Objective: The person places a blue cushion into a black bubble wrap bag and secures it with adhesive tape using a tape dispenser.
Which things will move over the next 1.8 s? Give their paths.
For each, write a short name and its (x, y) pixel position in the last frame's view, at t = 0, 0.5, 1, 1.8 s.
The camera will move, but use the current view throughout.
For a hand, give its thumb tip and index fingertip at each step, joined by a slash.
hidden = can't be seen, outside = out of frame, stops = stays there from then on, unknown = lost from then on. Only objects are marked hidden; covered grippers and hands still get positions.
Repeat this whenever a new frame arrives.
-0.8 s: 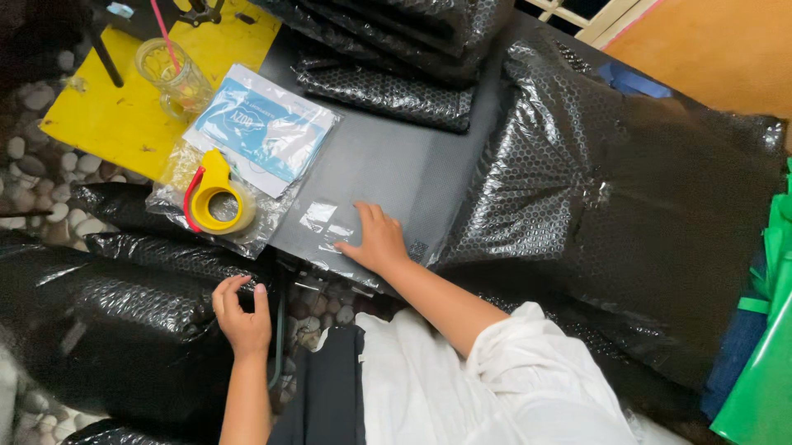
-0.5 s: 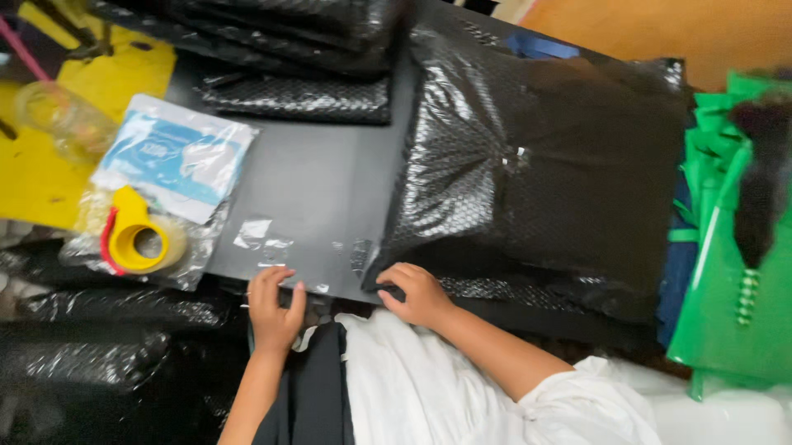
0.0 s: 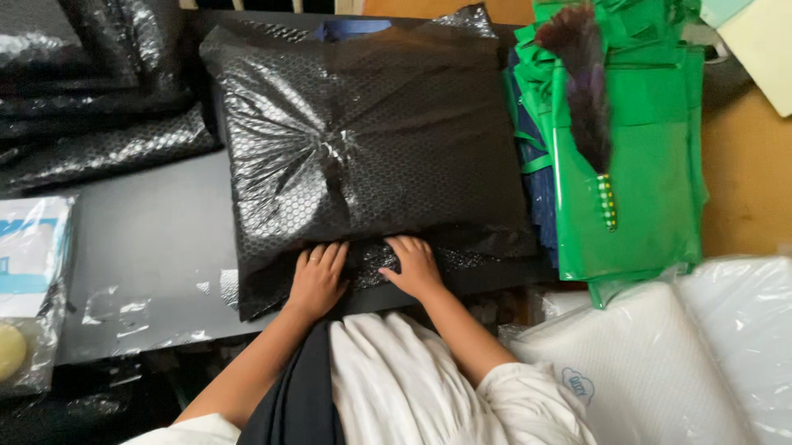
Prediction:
left hand: (345, 283)/(346, 244) (366, 290)/(359, 242) (358, 267)/(355, 240) (367, 242)/(371, 240)
right hand: (383, 269)/(386, 238) (394, 285)/(386, 236) (434, 253)/(426, 238) (444, 243)/(438, 237)

